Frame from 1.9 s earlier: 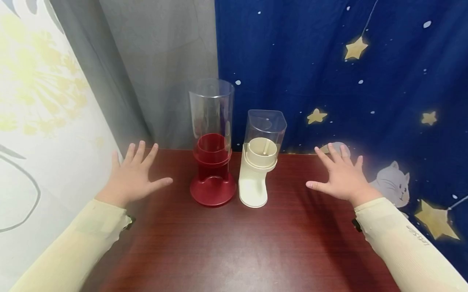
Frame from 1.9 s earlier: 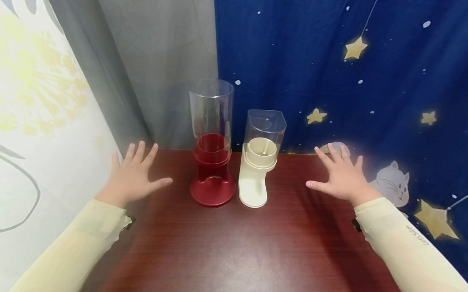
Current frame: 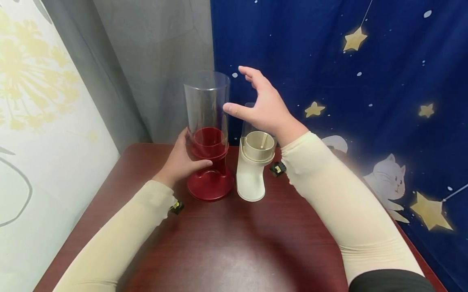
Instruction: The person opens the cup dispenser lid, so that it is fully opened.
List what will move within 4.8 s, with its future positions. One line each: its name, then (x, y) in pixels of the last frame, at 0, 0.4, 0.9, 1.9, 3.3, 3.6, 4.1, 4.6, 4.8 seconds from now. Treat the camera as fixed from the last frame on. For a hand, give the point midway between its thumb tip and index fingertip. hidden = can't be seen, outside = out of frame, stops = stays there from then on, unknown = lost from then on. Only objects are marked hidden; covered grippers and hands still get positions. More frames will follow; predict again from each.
tall clear cylindrical dispenser lid: (208, 114) (208, 114) (208, 114) (207, 115) (208, 113) (207, 111) (208, 102) (213, 97) (213, 97)
right hand: (228, 85) (211, 81) (205, 81) (203, 86) (204, 82) (203, 81) (204, 72) (211, 64) (212, 63)

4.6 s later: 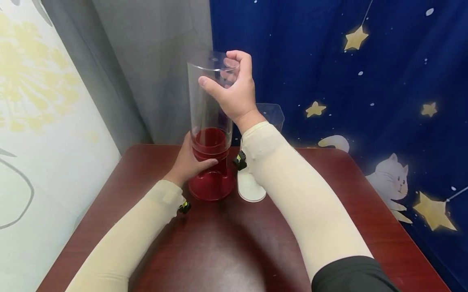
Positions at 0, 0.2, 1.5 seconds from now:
tall clear cylindrical dispenser lid: (212, 97) (212, 97) (232, 130)
right hand: (210, 65) (211, 64) (240, 92)

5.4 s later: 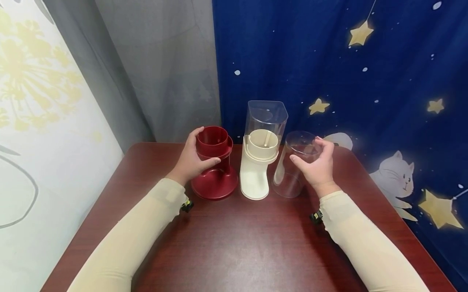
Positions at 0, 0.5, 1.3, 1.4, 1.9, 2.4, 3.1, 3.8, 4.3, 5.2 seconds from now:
right hand: (301, 148) (311, 132) (277, 109) (272, 111) (263, 110) (263, 111) (264, 111) (263, 116) stops

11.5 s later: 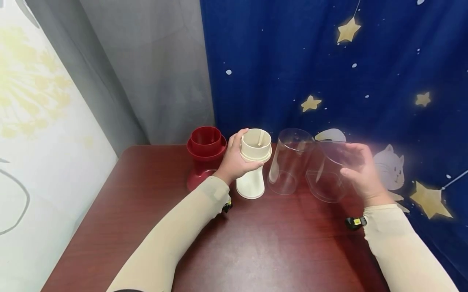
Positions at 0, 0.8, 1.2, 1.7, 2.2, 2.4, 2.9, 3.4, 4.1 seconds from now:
clear D-shaped dispenser lid: (333, 171) (325, 170) (322, 169) stops
right hand: (340, 158) (328, 157) (324, 157) (321, 156) (323, 157) (323, 158) (325, 161) (324, 162) (335, 152)

